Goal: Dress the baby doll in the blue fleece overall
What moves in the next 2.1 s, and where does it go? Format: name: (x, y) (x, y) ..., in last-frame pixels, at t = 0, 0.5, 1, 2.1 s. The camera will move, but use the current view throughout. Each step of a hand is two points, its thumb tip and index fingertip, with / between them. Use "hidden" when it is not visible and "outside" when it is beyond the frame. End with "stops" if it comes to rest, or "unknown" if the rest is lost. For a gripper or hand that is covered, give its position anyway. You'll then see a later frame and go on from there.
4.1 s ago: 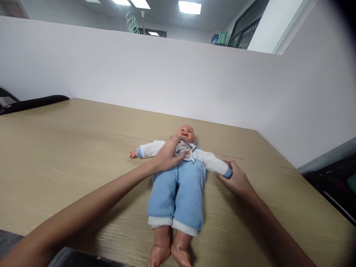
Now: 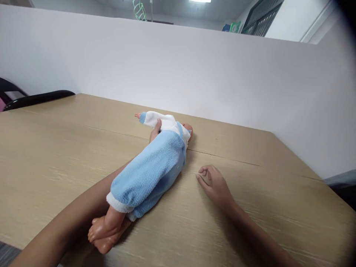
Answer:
baby doll in white top: (165, 155) (174, 159) (184, 169) (194, 175)
blue fleece overall: (154, 169) (166, 175) (180, 186) (191, 190)
right hand: (199, 175)/(201, 175) (225, 191)/(236, 199) (224, 190)/(236, 200) (220, 177)/(219, 164)

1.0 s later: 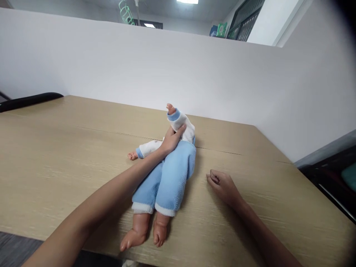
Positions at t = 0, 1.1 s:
baby doll in white top: (172, 159) (181, 164)
blue fleece overall: (169, 174) (179, 178)
left hand: (187, 124)/(186, 125) (168, 144)/(165, 160)
right hand: (208, 176)/(218, 183) (203, 164)/(204, 154)

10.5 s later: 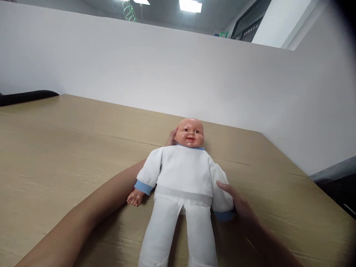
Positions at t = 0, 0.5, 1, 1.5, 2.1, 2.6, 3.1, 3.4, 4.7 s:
baby doll in white top: (184, 191) (185, 175) (185, 173) (184, 170) (184, 170) (184, 170) (184, 172) (186, 169) (186, 169)
right hand: (217, 179)/(205, 182) (208, 185)/(217, 171) unknown

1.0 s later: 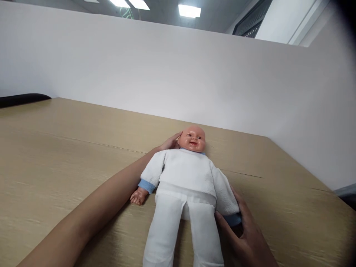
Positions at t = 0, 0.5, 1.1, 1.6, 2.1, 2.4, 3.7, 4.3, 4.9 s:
baby doll in white top: (186, 190) (186, 191) (186, 191) (185, 191) (186, 193) (188, 199) stops
left hand: (181, 131)/(190, 139) (184, 131)/(193, 139) (185, 133)/(193, 140) (186, 133)/(193, 141) (174, 141)/(173, 144) (180, 164)/(177, 160) unknown

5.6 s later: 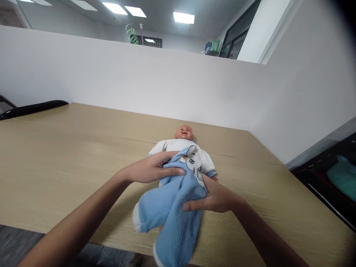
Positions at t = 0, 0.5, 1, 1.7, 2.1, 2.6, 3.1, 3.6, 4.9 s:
blue fleece overall: (178, 197) (184, 203) (190, 200) (188, 211) (185, 205) (184, 185) (181, 200) (179, 204) (179, 188)
left hand: (184, 174)/(183, 171) (176, 181)/(177, 178) (178, 184)/(184, 184) (169, 214)/(173, 217) (182, 216)/(178, 200) (174, 186)/(173, 181) (173, 197)/(170, 190) (169, 204)/(168, 192) (164, 187)/(166, 183)
right hand: (186, 208)/(179, 178) (194, 213)/(180, 186) (200, 216)/(177, 194) (200, 234)/(179, 196) (186, 206)/(181, 202) (186, 185)/(184, 180) (177, 198)/(183, 200) (177, 205)/(173, 190) (179, 196)/(178, 181)

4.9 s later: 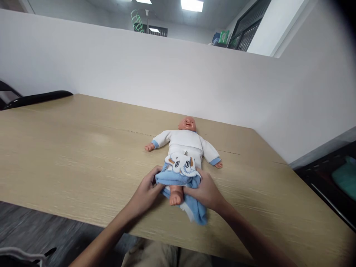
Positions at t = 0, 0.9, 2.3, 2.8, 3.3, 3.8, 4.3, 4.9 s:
blue fleece overall: (182, 180) (182, 183) (197, 188) (196, 189) (198, 190) (199, 184) (198, 181) (199, 179)
left hand: (168, 179)/(170, 176) (164, 187)/(172, 176) (206, 174)/(206, 171) (201, 179)/(204, 180) (196, 187)/(203, 183) (198, 179)/(200, 182) (191, 188)/(192, 186) (189, 194)/(199, 189)
right hand: (182, 188)/(181, 174) (184, 190)/(181, 177) (210, 175)/(201, 174) (210, 187)/(200, 183) (215, 196)/(200, 191) (222, 196)/(199, 187) (214, 183)/(199, 180) (215, 184)/(206, 188)

